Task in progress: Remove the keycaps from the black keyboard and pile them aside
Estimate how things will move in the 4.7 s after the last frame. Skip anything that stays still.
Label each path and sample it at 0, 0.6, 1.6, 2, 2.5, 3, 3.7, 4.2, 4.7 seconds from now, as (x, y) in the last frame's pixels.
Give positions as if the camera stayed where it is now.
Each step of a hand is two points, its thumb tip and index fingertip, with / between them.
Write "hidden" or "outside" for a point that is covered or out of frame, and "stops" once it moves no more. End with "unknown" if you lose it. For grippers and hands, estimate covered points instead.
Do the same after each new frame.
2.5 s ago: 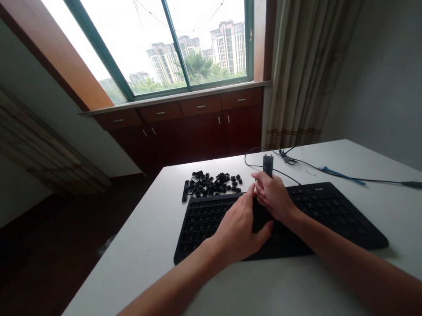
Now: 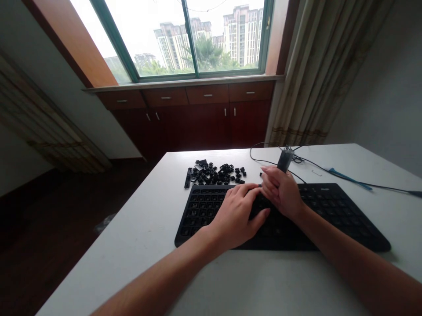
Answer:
black keycap puller: (282, 167) (301, 176) (287, 158) (282, 163) (264, 172) (240, 178) (237, 185) (220, 186) (229, 179)
left hand: (269, 211)/(266, 192) (274, 216)/(279, 194) (224, 178)/(230, 177) (233, 192)/(240, 187) (223, 203)/(233, 197) (222, 210)/(230, 205) (226, 231)/(232, 181) (243, 212)/(225, 180) (249, 241)/(233, 189)
right hand: (260, 168)/(276, 186) (273, 172)/(285, 196) (283, 144)/(274, 154) (277, 149)/(268, 152) (256, 168)/(253, 160) (221, 173)/(239, 192) (222, 180)/(228, 196) (204, 187)/(215, 202) (210, 183)/(229, 204)

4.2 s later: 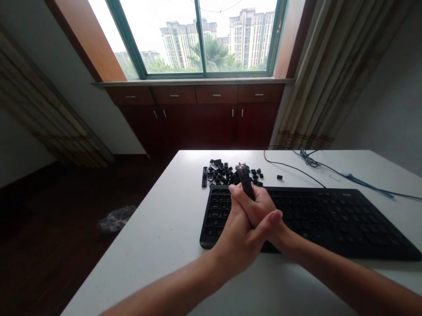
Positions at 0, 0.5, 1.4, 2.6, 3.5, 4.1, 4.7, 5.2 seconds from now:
black keycap puller: (247, 186) (258, 179) (270, 187) (263, 185) (277, 173) (260, 176) (274, 175) (284, 169)
left hand: (276, 214)/(250, 180) (278, 243)/(257, 190) (302, 248)/(255, 187) (258, 233)/(253, 221) (232, 186)/(236, 177) (248, 187)/(247, 177) (261, 183)/(264, 181) (260, 215)/(255, 211)
right hand: (231, 187)/(242, 202) (240, 182)/(258, 205) (250, 186)/(265, 209) (245, 186)/(260, 207) (260, 170)/(273, 188) (242, 181)/(253, 194) (255, 176)/(264, 193) (267, 167)/(280, 183)

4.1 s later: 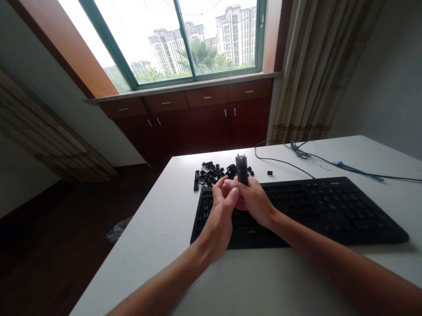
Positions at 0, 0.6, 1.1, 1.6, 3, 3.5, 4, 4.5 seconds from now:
black keycap puller: (243, 176) (256, 173) (267, 166) (256, 170) (270, 164) (252, 178) (265, 179) (265, 164)
left hand: (231, 188)/(233, 178) (242, 182)/(250, 179) (247, 214)/(244, 210) (229, 177)/(230, 172) (256, 219)/(254, 209) (230, 177)/(232, 169) (291, 232)/(246, 183) (268, 239)/(253, 183)
right hand: (225, 183)/(238, 194) (236, 176)/(248, 192) (250, 165)/(265, 181) (240, 179)/(255, 189) (251, 166)/(267, 182) (235, 184)/(247, 196) (240, 183)/(257, 202) (246, 169)/(263, 184)

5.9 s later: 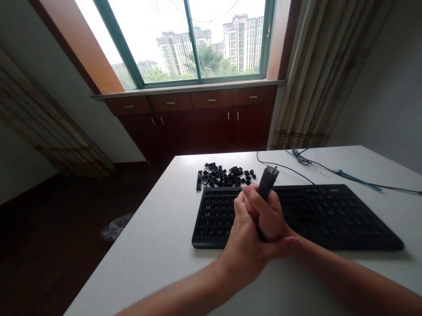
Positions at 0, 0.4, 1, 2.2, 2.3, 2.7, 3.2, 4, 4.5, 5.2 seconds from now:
black keycap puller: (265, 186) (284, 175) (282, 173) (278, 176) (276, 178) (267, 182) (280, 189) (290, 172) (286, 173) (277, 176)
left hand: (299, 243)/(250, 190) (266, 248)/(263, 198) (242, 206)/(243, 203) (264, 228)/(262, 222) (264, 228)/(261, 223) (257, 227)/(259, 225) (298, 240)/(263, 188) (260, 230)/(260, 230) (238, 193)/(243, 186) (260, 218)/(266, 212)
right hand: (245, 187)/(258, 209) (262, 175)/(276, 194) (262, 173)/(277, 191) (262, 170)/(273, 193) (261, 171)/(272, 195) (251, 176)/(261, 198) (255, 186)/(271, 211) (274, 164)/(272, 179) (267, 166)/(278, 189) (261, 170)/(267, 189)

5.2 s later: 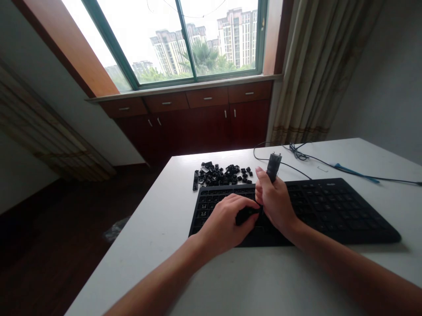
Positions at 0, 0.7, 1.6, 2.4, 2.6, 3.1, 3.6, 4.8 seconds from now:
black keycap puller: (271, 173) (269, 177) (280, 168) (283, 174) (285, 172) (290, 167) (297, 162) (292, 163)
left hand: (255, 216)/(261, 209) (294, 225)/(255, 176) (234, 188)/(236, 178) (271, 217)/(261, 180) (270, 219)/(263, 179) (277, 225)/(271, 203) (302, 289)/(303, 283) (223, 165)/(228, 166)
right hand: (255, 168)/(262, 187) (254, 173)/(264, 199) (262, 165)/(276, 181) (264, 170)/(274, 194) (267, 168)/(275, 193) (271, 160)/(282, 179) (279, 156)/(290, 174) (274, 157)/(283, 172)

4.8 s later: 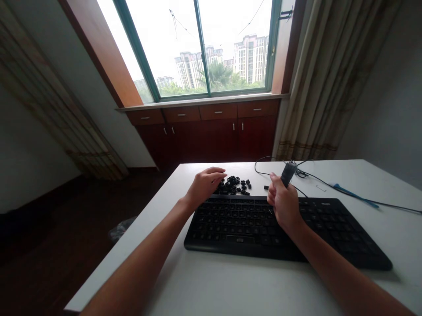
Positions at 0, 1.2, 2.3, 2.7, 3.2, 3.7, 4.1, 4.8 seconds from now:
black keycap puller: (285, 180) (277, 192) (274, 204) (279, 202) (292, 187) (287, 184) (283, 185) (278, 184)
left hand: (223, 176)/(228, 177) (258, 236)/(250, 232) (297, 248)/(260, 202) (296, 250)/(263, 203) (265, 246)/(265, 231) (228, 191)/(233, 188) (244, 204)/(248, 197) (268, 236)/(264, 203)
right hand: (268, 173)/(277, 188) (260, 184)/(270, 206) (251, 196)/(263, 222) (256, 196)/(266, 222) (271, 182)/(284, 201) (268, 182)/(281, 200) (265, 182)/(277, 200) (263, 177)/(273, 197)

